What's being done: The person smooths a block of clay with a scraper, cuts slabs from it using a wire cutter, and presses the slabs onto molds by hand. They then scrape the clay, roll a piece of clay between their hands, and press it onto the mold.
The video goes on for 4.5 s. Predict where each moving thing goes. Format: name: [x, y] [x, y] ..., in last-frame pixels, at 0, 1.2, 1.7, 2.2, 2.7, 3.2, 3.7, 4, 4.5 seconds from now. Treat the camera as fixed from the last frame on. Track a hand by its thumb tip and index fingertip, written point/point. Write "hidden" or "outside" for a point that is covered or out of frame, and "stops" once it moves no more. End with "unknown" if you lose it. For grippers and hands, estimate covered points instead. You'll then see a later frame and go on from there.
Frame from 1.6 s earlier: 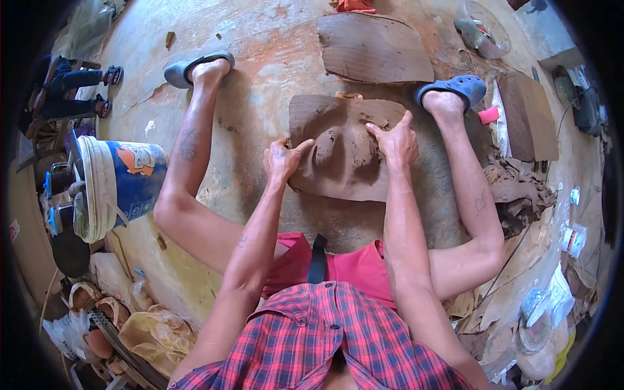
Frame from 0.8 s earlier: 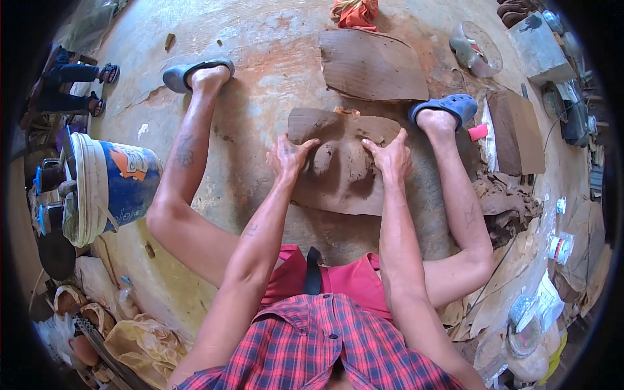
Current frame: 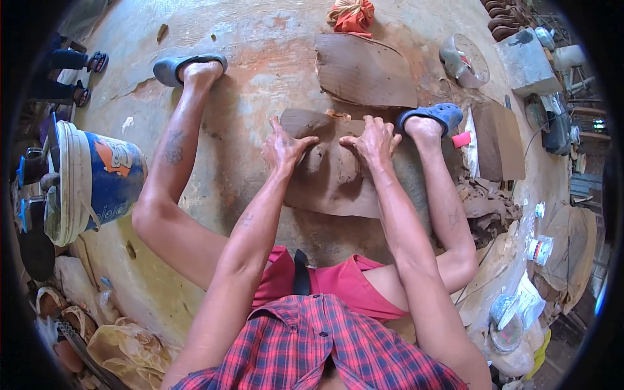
clay slab draped over a mold with two bumps: [331, 164] [334, 167] [329, 168] [335, 180] [334, 181] [333, 178] stops
left hand: [315, 140]/[272, 117] [330, 138]/[319, 112] [290, 132]/[274, 111] [278, 140]/[284, 139] [291, 131]/[295, 130] [289, 129]/[293, 127] [290, 133]/[295, 131] stops
right hand: [344, 141]/[367, 118] [334, 136]/[348, 116] [334, 139]/[340, 115] [350, 153]/[366, 140] [360, 153]/[374, 148] [360, 151]/[372, 149] [358, 151]/[369, 150] stops

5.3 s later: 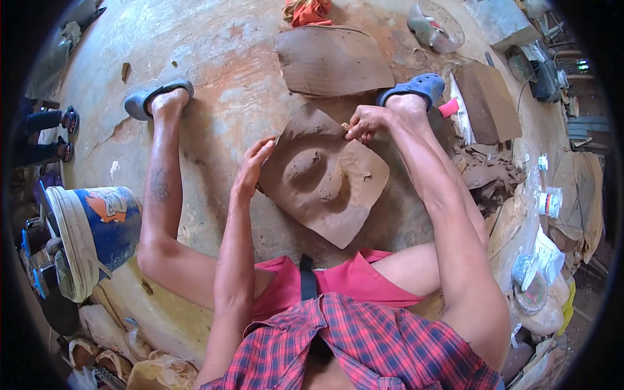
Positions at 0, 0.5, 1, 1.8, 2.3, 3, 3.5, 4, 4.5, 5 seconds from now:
red plastic scraper: [449, 108] [449, 108] [449, 108] [449, 108] [449, 108] [449, 108] [449, 108] [449, 108] [439, 102] [475, 89]
left hand: [268, 143]/[274, 139] [268, 144]/[273, 140] [271, 150]/[272, 143] [278, 185]/[264, 183] [266, 183]/[265, 184] [233, 193]/[258, 186] [240, 196]/[260, 197] [245, 189]/[252, 185] [236, 195]/[228, 188] [288, 198]/[257, 161]
right hand: [344, 138]/[352, 139] [328, 150]/[345, 128] [318, 144]/[343, 119] [364, 153]/[389, 140] [333, 182]/[297, 166] [272, 189]/[276, 202] [289, 203]/[299, 212] [302, 198]/[319, 204] [441, 102]/[446, 95] [478, 95]/[477, 86]

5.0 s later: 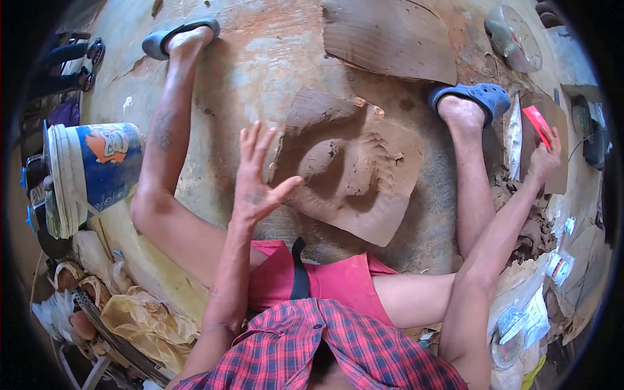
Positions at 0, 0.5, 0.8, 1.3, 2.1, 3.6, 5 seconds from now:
red plastic scraper: [538, 126] [363, 135] [356, 138] [349, 142] [338, 176] [378, 191] [364, 164]
small clay trimmings: hidden hidden hidden hidden [325, 162] [359, 181] [344, 194]
right hand: [539, 134]/[541, 124] [375, 147]/[377, 124] [364, 143]/[363, 133] [358, 143]/[356, 133] [343, 173]/[339, 162] [389, 189]/[380, 181] [387, 165]/[376, 155]

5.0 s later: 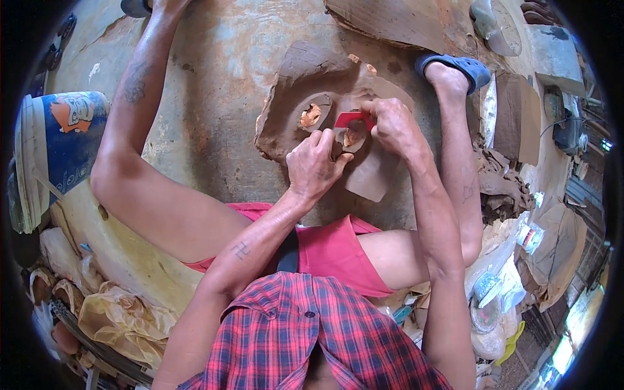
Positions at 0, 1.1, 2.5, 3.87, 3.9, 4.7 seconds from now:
red plastic scraper: [353, 120] [345, 95] [310, 131] [409, 160] stops
small clay trimmings: [333, 150] [291, 137] [304, 132] hidden hidden hidden
left hand: [350, 157]/[330, 145] [311, 145]/[297, 136] [317, 148]/[306, 129] [458, 123]/[457, 93] [447, 116]/[449, 86] [227, 72]/[220, 58]
right hand: [377, 121]/[365, 112] [356, 99]/[353, 90] [324, 132]/[320, 129] [524, 224]/[528, 214] [541, 247]/[540, 237] [518, 182]/[523, 198]

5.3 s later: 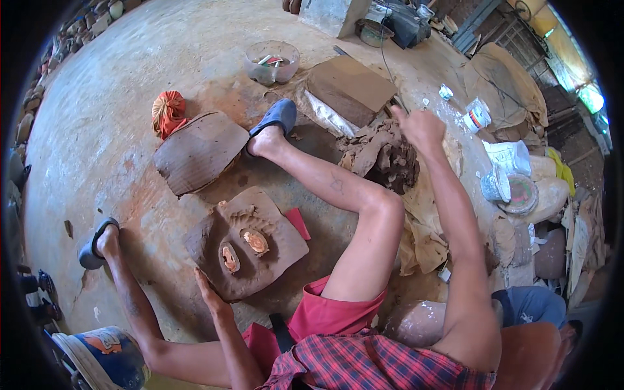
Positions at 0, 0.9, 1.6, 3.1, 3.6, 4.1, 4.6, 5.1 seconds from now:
piece of clay for a coil: hidden [229, 290] [235, 274] [257, 266] [256, 259] [249, 258] [232, 255] [237, 258]
left hand: [206, 272]/[210, 261] [187, 273]/[206, 261] [202, 253]/[223, 234] [218, 250]/[247, 197] [215, 248]/[247, 200] [210, 257]/[235, 207] [197, 255]/[218, 212] [211, 256]/[226, 212]
right hand: [401, 114]/[422, 130] [409, 149]/[421, 141] [366, 188]/[371, 181] [262, 281]/[255, 198] [252, 253]/[265, 190] [244, 242]/[265, 186] [279, 223]/[272, 167] [227, 242]/[249, 178]

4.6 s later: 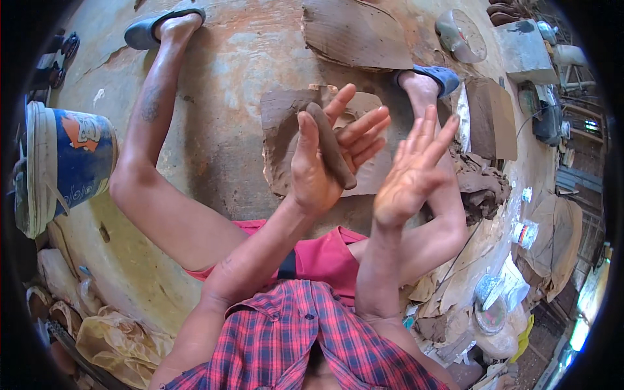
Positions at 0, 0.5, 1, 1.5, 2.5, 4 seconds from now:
piece of clay for a coil: [331, 146] [335, 155] [307, 131] [292, 173] [287, 161] [284, 131]
left hand: [298, 112]/[350, 91] [315, 129]/[362, 100] [302, 109]/[311, 63] [283, 179]/[279, 166] [277, 157]/[278, 143] [278, 133]/[286, 108]
right hand: [452, 183]/[444, 116] [377, 140]/[417, 99] [324, 164]/[332, 147] [312, 179]/[315, 170] [298, 171]/[323, 130] [285, 132]/[289, 108]

